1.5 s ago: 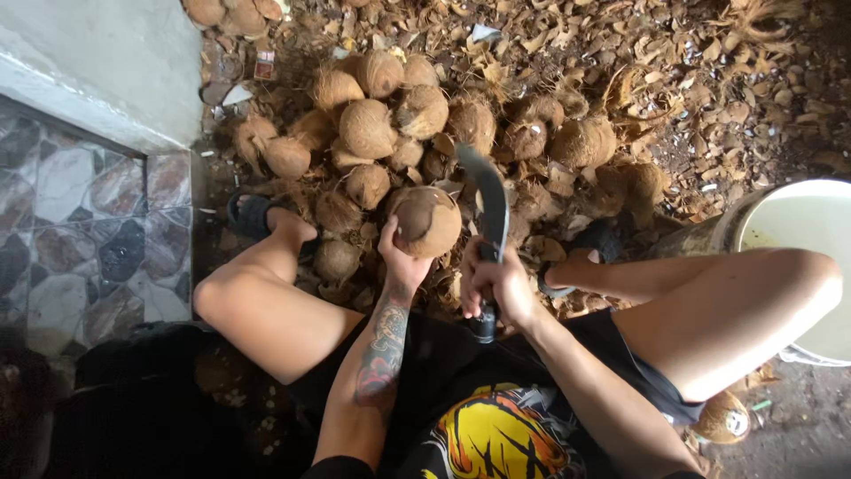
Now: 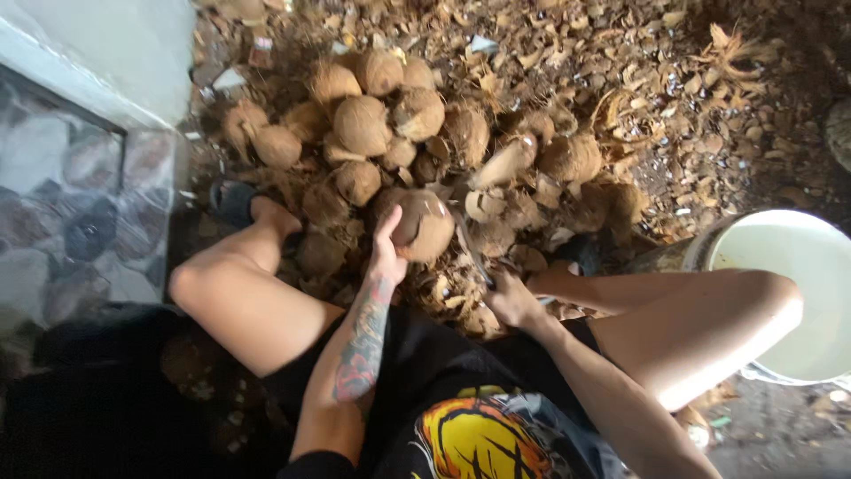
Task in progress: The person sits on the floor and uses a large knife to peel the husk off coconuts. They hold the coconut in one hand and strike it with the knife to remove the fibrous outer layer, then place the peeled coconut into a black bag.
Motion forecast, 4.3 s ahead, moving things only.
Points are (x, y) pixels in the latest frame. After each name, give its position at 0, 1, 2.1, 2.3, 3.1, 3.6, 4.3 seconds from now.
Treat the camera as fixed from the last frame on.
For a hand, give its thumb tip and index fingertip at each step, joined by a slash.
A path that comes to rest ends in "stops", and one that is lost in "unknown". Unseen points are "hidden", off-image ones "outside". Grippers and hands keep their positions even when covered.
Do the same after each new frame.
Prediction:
partly shelled brown coconut: (420, 225) (400, 215) (407, 230) (401, 226) (410, 227) stops
large curved knife: (472, 249) (487, 250) (474, 268) (476, 241) (534, 363) (564, 322) (472, 266)
left hand: (397, 209)/(403, 206) (351, 207)/(378, 194) (368, 217)/(385, 213) (363, 211)/(386, 206) (375, 214)/(397, 212) stops
right hand: (487, 305)/(492, 303) (483, 289)/(490, 309) (469, 318)/(481, 316) (479, 308)/(482, 297) (480, 316)/(482, 307) (483, 326)/(487, 313) (472, 307)/(474, 295)

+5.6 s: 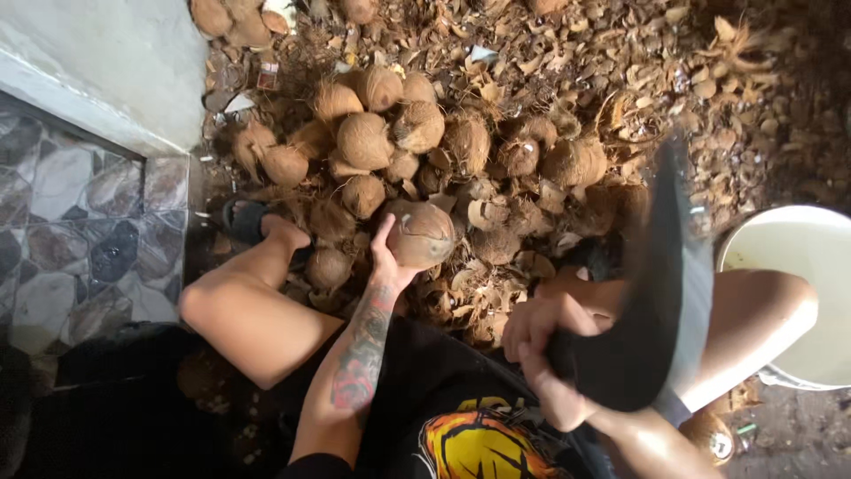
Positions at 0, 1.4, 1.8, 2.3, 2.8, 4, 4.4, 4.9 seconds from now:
large curved knife: (652, 306) (495, 319) (506, 261) (454, 262) (446, 265) (554, 274) (463, 267) (558, 395)
left hand: (386, 220)/(419, 213) (375, 231)/(396, 229) (373, 217)/(393, 216) (385, 222)/(404, 226) (386, 221)/(405, 221) (389, 228)/(413, 232) stops
right hand: (515, 341)/(535, 344) (468, 323)/(474, 324) (486, 298)/(493, 300) (473, 322)/(475, 319) (457, 336)/(461, 331) (498, 314)/(501, 324) (481, 322)/(480, 326) (499, 358)/(496, 329)

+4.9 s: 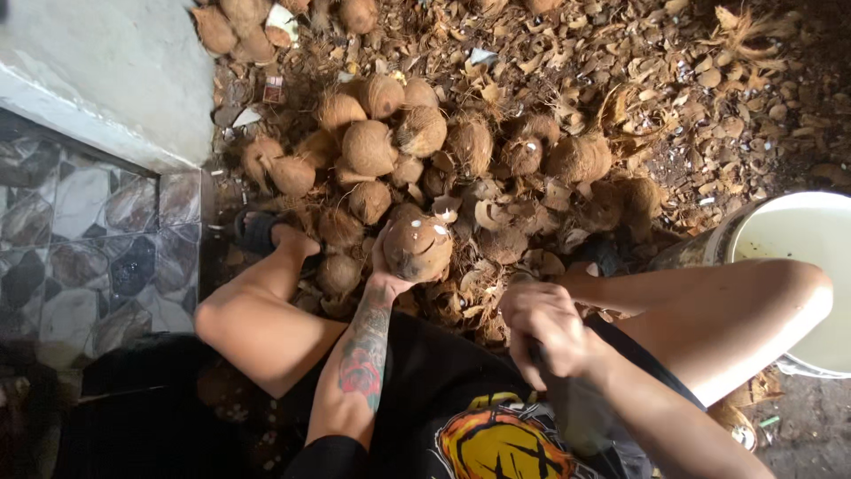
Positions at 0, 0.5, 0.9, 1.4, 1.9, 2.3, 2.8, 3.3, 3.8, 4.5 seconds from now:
large curved knife: (569, 397) (549, 244) (474, 272) (543, 232) (482, 263) (575, 357) (562, 279) (478, 260) (462, 270) (506, 318)
left hand: (391, 229)/(418, 237) (389, 229)/(411, 229) (395, 226)/(417, 228) (406, 231)/(421, 228) (393, 231)/(409, 233) (402, 241)/(424, 240) (401, 247)/(422, 248) (384, 232)/(413, 226) (396, 246)/(421, 245) (395, 235)/(416, 241)
right hand: (509, 361)/(505, 333) (502, 320)/(513, 319) (481, 326)/(488, 328) (491, 322)/(501, 317) (487, 326)/(492, 322) (499, 335)/(504, 341) (492, 326)/(492, 341) (490, 320)/(496, 318) (479, 337)/(488, 336) (471, 333)/(478, 328)

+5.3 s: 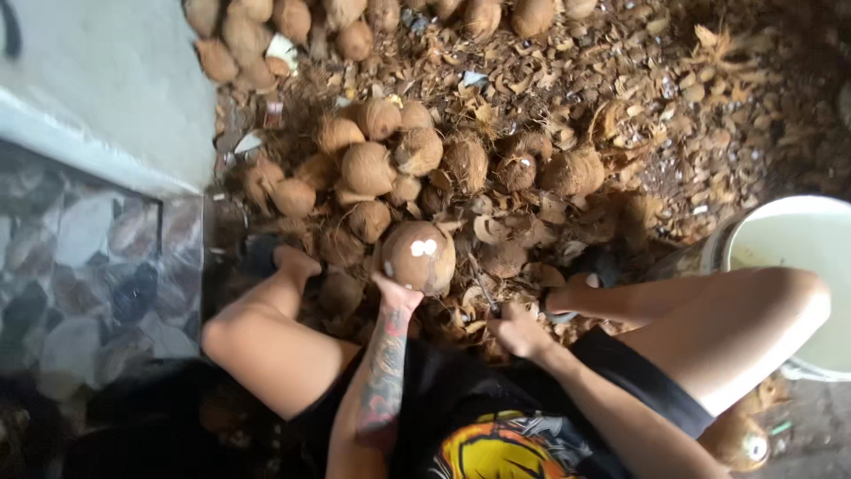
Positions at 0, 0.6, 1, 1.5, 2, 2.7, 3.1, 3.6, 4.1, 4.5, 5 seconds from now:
partly shelled brown coconut: (418, 258) (419, 250) (413, 237) (404, 237) (408, 252) (411, 241) (411, 248) (421, 249) (424, 247) (422, 246) (415, 249)
large curved knife: (484, 289) (474, 290) (492, 257) (453, 261) (582, 316) (527, 370) (502, 260) (467, 274) (541, 263) (484, 270) (471, 346)
left hand: (377, 232)/(403, 228) (386, 237)/(408, 237) (371, 232)/(392, 224) (371, 227)/(390, 222) (376, 242)/(398, 242) (376, 238)/(397, 230) (379, 231)/(402, 223) (404, 246)/(416, 244) (400, 240)/(410, 229) (391, 242)/(413, 238) (381, 243)/(406, 240)
right hand: (479, 326)/(495, 334) (472, 325)/(477, 328) (479, 314)/(479, 303) (459, 318)/(467, 326) (494, 332)/(497, 333) (489, 336)/(488, 335) (491, 308)/(490, 316) (469, 338)/(471, 345) (483, 325)/(494, 319) (482, 323)/(484, 336) (485, 365)/(489, 334)

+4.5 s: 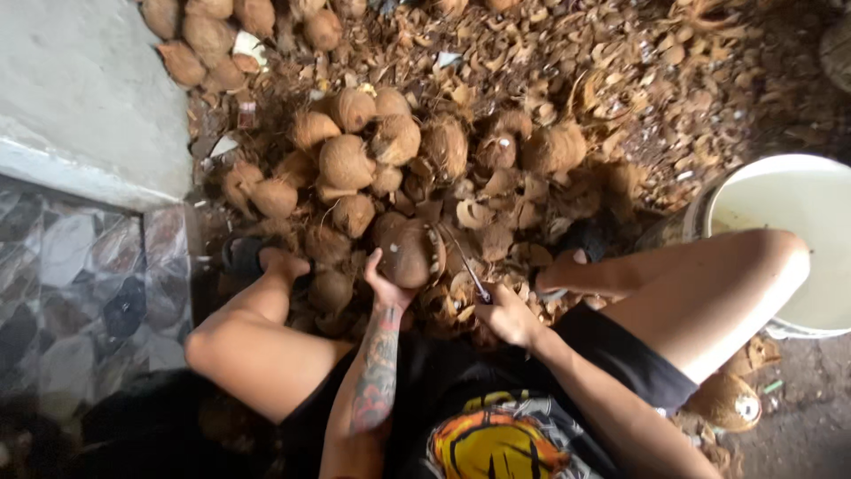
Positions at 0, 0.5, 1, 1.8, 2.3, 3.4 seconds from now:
partly shelled brown coconut: (410, 254) (402, 258) (421, 268) (417, 265) (413, 255) (413, 274)
large curved knife: (472, 271) (464, 350) (487, 296) (509, 361) (467, 293) (472, 183)
left hand: (377, 254)/(400, 247) (366, 257)/(392, 250) (390, 247)/(411, 244) (387, 251)/(408, 251) (369, 252)/(389, 249) (387, 256)/(399, 268)
right hand: (475, 325)/(480, 337) (479, 367)/(481, 335) (478, 345)/(494, 327) (482, 350)/(481, 340) (477, 340)/(471, 309) (472, 225)/(486, 213)

